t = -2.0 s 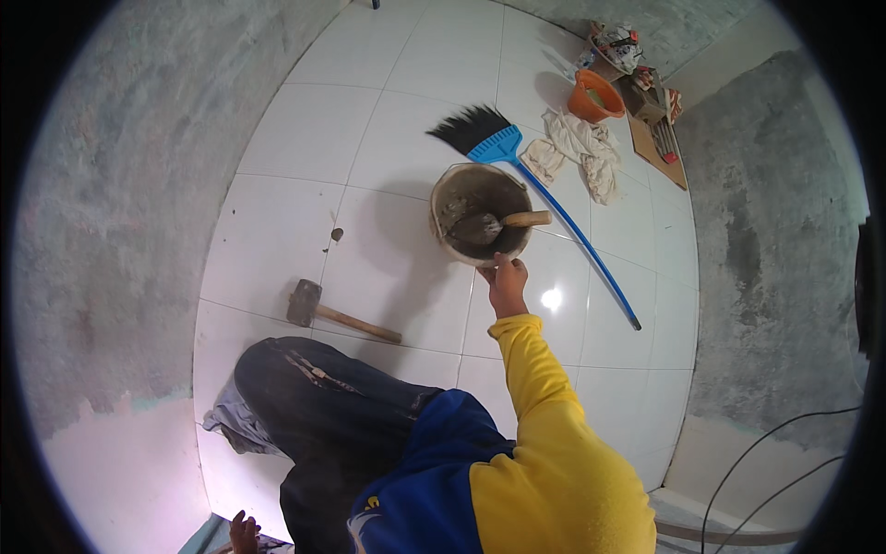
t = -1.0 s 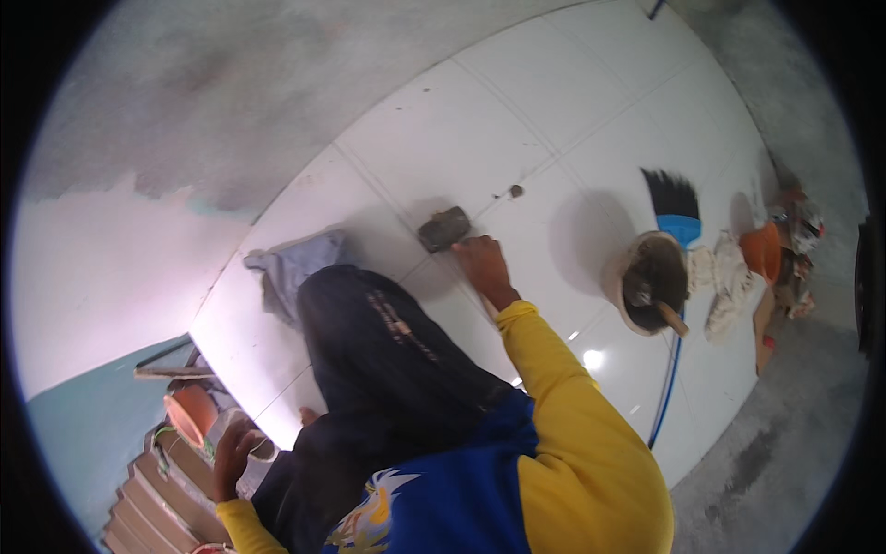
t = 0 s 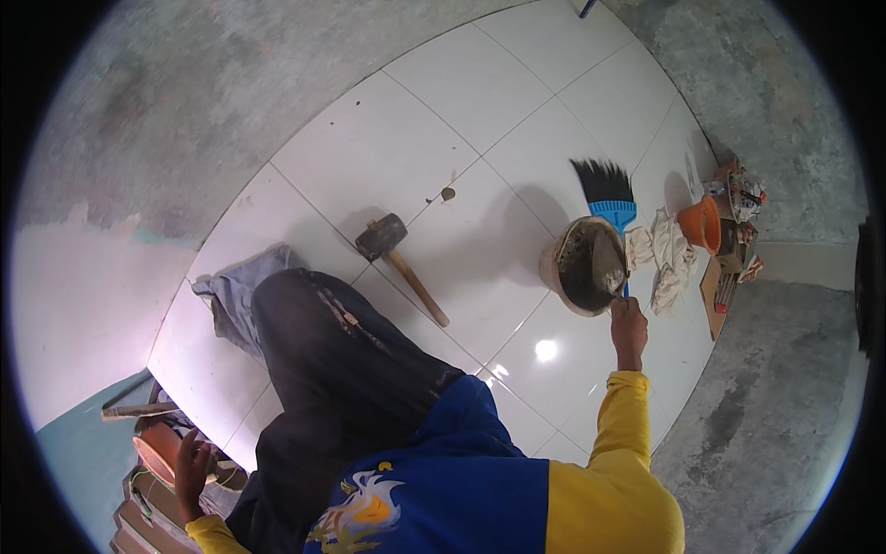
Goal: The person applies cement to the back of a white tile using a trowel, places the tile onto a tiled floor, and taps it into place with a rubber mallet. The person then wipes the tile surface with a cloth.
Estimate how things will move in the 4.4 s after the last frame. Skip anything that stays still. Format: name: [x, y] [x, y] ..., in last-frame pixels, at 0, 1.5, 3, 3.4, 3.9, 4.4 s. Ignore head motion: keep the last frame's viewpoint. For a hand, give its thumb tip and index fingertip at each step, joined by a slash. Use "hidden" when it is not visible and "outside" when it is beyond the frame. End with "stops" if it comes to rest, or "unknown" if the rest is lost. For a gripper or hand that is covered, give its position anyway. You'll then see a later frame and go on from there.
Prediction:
metal trowel with wooden handle: [613, 285] [565, 329] [445, 249] [608, 291] [598, 273] [488, 221]
left hand: [205, 448]/[196, 430] [183, 404]/[176, 381] [203, 455]/[192, 434] [190, 424]/[182, 402] [192, 426]/[183, 403] [197, 449]/[186, 426]
right hand: [615, 301]/[623, 304] [565, 349]/[550, 348] [463, 261]/[463, 259] [590, 319]/[603, 307] [581, 297]/[592, 291] [496, 231]/[502, 228]

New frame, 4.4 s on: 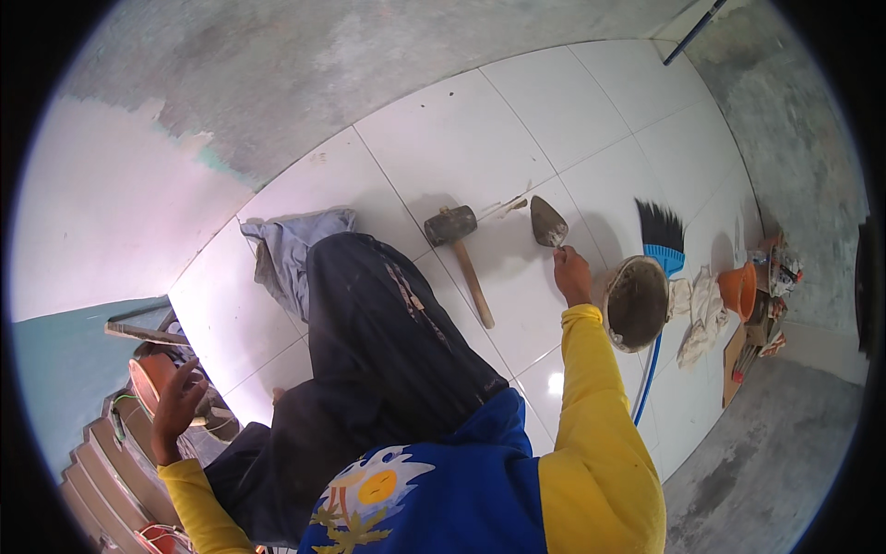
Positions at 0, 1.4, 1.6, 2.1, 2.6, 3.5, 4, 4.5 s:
black rubber mallet with wooden handle: [461, 251] [461, 251] [460, 249] [521, 269] [404, 222] [83, 348] [103, 343] [118, 483]
gray-blue cloth: [288, 253] [288, 253] [288, 253] [288, 253] [288, 253] [314, 288] [462, 198] [530, 102]
left hand: [202, 387]/[196, 361] [216, 378]/[208, 351] [217, 387]/[208, 358] [239, 381]/[227, 356] [318, 373]/[327, 335] [104, 374]/[120, 340] [117, 353]/[122, 338] [109, 463]/[104, 449]
right hand: [556, 249]/[562, 248] [563, 274]/[563, 260] [469, 259]/[487, 250] [527, 277]/[527, 275] [432, 207]/[426, 228] [309, 305]/[292, 279] [452, 153]/[460, 141] [529, 87]/[557, 89]

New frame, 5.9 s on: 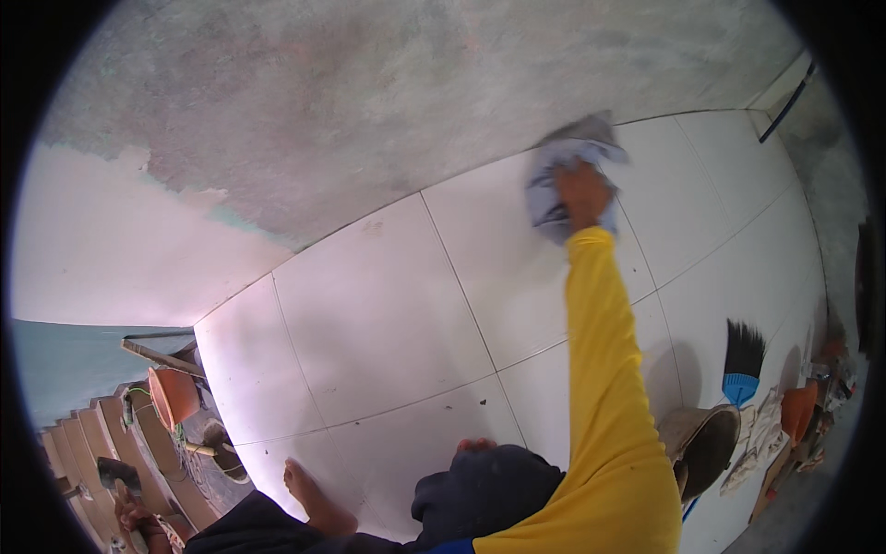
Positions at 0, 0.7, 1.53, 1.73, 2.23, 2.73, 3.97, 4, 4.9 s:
black rubber mallet with wooden handle: [126, 496] [113, 452] [109, 421] [108, 415] [116, 443] [116, 465] [114, 460] stops
gray-blue cloth: [570, 183] [720, 287] [443, 231] [304, 304] [436, 269] [279, 321] [243, 418] [240, 424] [263, 406]
left hand: [120, 504]/[120, 480] [106, 463]/[115, 441] unknown
right hand: [559, 167]/[577, 163] [742, 264]/[747, 253] [396, 221]/[450, 195] [279, 316]/[293, 281] [399, 263]/[436, 230] [246, 325]/[259, 304] [231, 424]/[225, 410] [229, 435]/[222, 422] [249, 422]/[245, 406]

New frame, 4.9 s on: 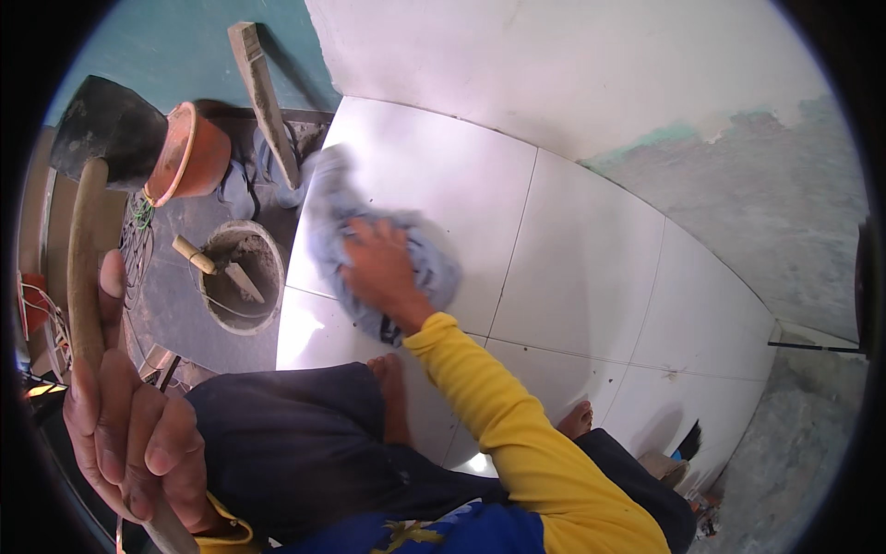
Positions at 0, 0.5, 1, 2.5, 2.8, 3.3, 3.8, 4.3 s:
black rubber mallet with wooden handle: [83, 235] [98, 223] [111, 219] [96, 243] [91, 253] [94, 253] [93, 260] [99, 224]
gray-blue cloth: [381, 259] [573, 254] [575, 236] [561, 291] [559, 278] [565, 266] [555, 303] [457, 289]
left hand: [74, 353]/[108, 271] [80, 343]/[126, 262] [97, 352]/[140, 263] [83, 376]/[132, 266] [77, 385]/[118, 271] [78, 385]/[128, 272] [79, 387]/[124, 277] [73, 381]/[116, 265]
right hand: [347, 268]/[352, 244] [521, 262]/[533, 229] [518, 221]/[528, 201] [507, 320]/[500, 296] [513, 298]/[508, 270] [523, 264]/[520, 244] [517, 344]/[518, 327] [431, 301]/[430, 262]

